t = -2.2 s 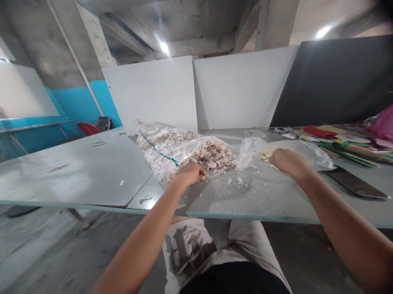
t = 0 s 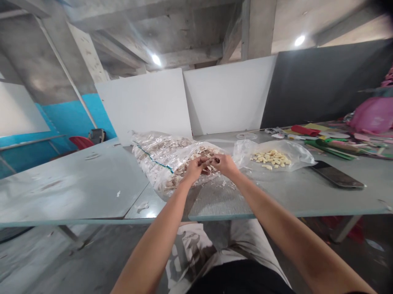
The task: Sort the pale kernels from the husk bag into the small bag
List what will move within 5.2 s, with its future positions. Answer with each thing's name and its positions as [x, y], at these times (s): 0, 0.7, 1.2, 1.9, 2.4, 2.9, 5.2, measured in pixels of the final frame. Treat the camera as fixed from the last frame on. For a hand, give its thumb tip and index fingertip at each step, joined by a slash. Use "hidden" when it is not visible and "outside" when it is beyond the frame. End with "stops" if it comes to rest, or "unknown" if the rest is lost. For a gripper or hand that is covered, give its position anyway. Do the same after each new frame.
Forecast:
left hand: [211, 163]/[210, 161] [209, 161]/[207, 157] [209, 161]/[209, 160] [210, 162]/[209, 162] [209, 160]/[208, 158] [209, 162]/[208, 158] [198, 161]/[196, 167]
right hand: [214, 161]/[213, 165] [212, 159]/[208, 157] [209, 161]/[208, 161] stops

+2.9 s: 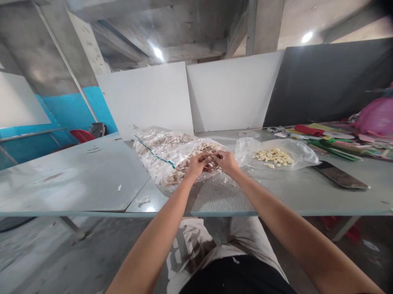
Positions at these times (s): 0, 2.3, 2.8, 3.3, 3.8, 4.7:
left hand: [212, 158]/[211, 154] [200, 157]/[198, 163] [197, 158]/[198, 163] [194, 158]/[196, 162] [201, 173]/[200, 172] [200, 151]/[202, 152]

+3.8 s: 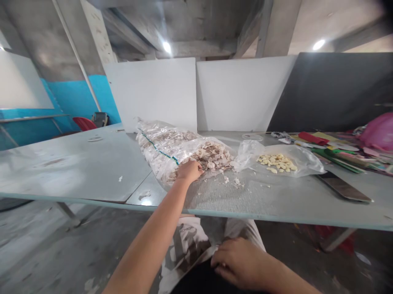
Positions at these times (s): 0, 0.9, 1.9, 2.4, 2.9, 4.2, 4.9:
left hand: [203, 171]/[202, 170] [204, 149]/[205, 151] [209, 156]/[209, 156] [208, 155]/[208, 154] [209, 157]/[210, 155] [209, 154]/[209, 152] [212, 155]/[211, 153]
right hand: [216, 273]/[209, 272] [210, 150]/[208, 150] [212, 155]/[209, 157] [212, 156]/[209, 159] [212, 159]/[210, 160] [212, 152]/[210, 155] [215, 151]/[213, 154]

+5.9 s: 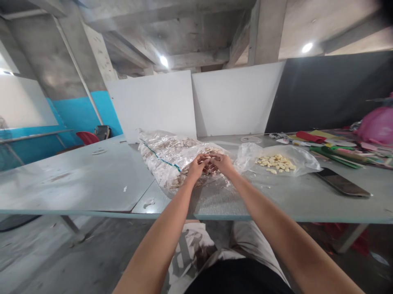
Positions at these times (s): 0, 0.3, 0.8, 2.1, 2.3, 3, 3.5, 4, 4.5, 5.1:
right hand: [209, 159]/[207, 157] [209, 158]/[207, 158] [209, 158]/[208, 157] [210, 158]/[207, 157] [209, 159]/[207, 159] [211, 162]/[208, 162] [211, 163]/[208, 163] [213, 161]/[211, 162] [212, 159]/[210, 158] [211, 161]/[210, 164]

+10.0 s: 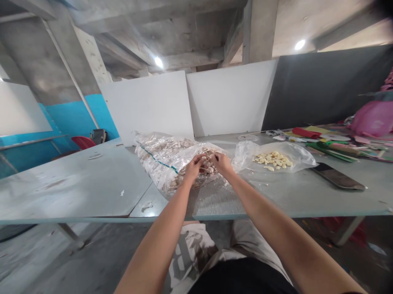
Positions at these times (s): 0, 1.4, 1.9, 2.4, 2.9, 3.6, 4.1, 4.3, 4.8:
right hand: [212, 156]/[212, 161] [209, 162]/[207, 163] [209, 160]/[208, 162] [215, 159]/[211, 157] [211, 157]/[207, 157] [206, 159]/[207, 156] stops

